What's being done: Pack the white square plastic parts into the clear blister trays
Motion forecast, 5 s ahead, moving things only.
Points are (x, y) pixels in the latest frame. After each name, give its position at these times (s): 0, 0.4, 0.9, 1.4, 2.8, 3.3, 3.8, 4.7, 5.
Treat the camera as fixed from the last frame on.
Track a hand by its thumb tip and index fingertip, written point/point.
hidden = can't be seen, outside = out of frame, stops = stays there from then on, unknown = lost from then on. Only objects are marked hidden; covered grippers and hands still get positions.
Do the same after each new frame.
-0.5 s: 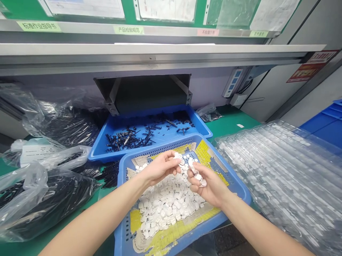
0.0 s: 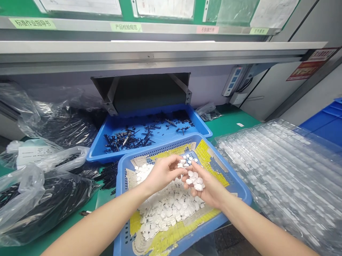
handful of white square plastic parts: (194, 181) (192, 180) (206, 176) (197, 171) hidden hidden hidden hidden hidden
left hand: (186, 170)/(186, 164) (186, 167)/(190, 167) (177, 195)/(177, 194) (186, 168)/(186, 169) unknown
right hand: (189, 162)/(184, 171) (186, 168)/(183, 170) (205, 166)/(203, 165) (197, 159)/(195, 160) (326, 137)/(322, 136) unknown

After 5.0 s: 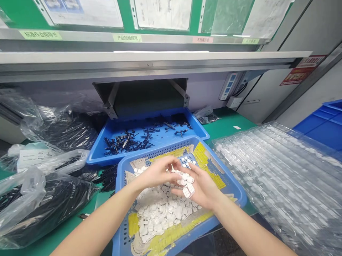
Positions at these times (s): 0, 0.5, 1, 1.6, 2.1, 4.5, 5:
handful of white square plastic parts: (186, 184) (185, 180) (184, 179) (184, 175) (186, 176) hidden hidden
left hand: (181, 177)/(182, 170) (173, 171)/(179, 171) (171, 167)/(176, 167) (175, 166)/(176, 166) (177, 157)/(183, 162) unknown
right hand: (187, 162)/(175, 166) (188, 166)/(177, 166) (190, 164)/(177, 165) (185, 168)/(182, 164) (187, 165)/(184, 166) (296, 126)/(292, 126) unknown

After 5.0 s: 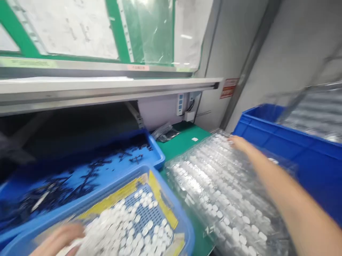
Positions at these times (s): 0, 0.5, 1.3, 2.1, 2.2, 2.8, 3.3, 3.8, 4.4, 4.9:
handful of white square plastic parts: hidden hidden (132, 245) (130, 236) (130, 235) (133, 233) (133, 239) (130, 243) (133, 238) (134, 238)

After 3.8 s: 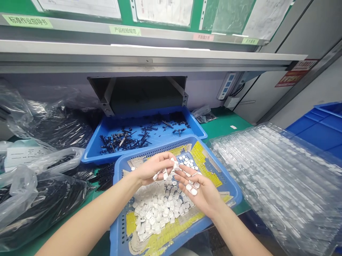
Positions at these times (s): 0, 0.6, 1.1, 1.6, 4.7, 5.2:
left hand: (176, 163)/(175, 164) (180, 162)/(181, 163) (190, 166)/(189, 173) (185, 159)/(185, 165) unknown
right hand: (188, 177)/(181, 166) (187, 168)/(179, 170) (188, 166)/(183, 168) (190, 166)/(183, 166) (272, 142)/(272, 141) unknown

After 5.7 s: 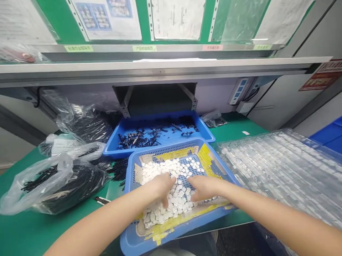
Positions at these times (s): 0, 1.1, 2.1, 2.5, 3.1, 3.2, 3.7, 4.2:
handful of white square plastic parts: hidden (178, 175) (183, 178) (181, 179) (184, 178) (184, 178) (183, 172) (186, 172)
left hand: (167, 212)/(173, 185) (165, 166)/(169, 163) (179, 177)/(183, 172) (174, 175)/(177, 171) (174, 176)/(177, 169) (175, 175)/(178, 169) (174, 168)/(175, 162) (176, 169)/(179, 164)
right hand: (188, 200)/(187, 190) (181, 175)/(176, 165) (189, 160)/(176, 163) (181, 172)/(175, 162) (182, 174)/(175, 164) (180, 171)/(175, 166) (185, 166)/(181, 161) (186, 164)/(183, 159)

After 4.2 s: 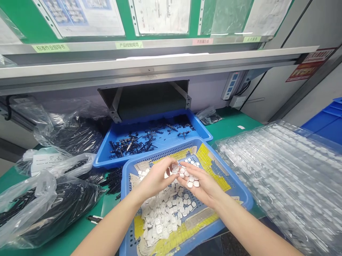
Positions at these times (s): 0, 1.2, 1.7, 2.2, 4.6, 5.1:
handful of white square plastic parts: (186, 176) (200, 174) (200, 175) (202, 166) hidden hidden
left hand: (176, 174)/(178, 169) (170, 191)/(173, 193) (200, 171)/(200, 167) (180, 185)/(183, 186) unknown
right hand: (185, 167)/(182, 163) (196, 160)/(196, 158) (197, 159)/(197, 159) (201, 156)/(200, 152) (269, 133)/(268, 131) (265, 133)/(264, 132)

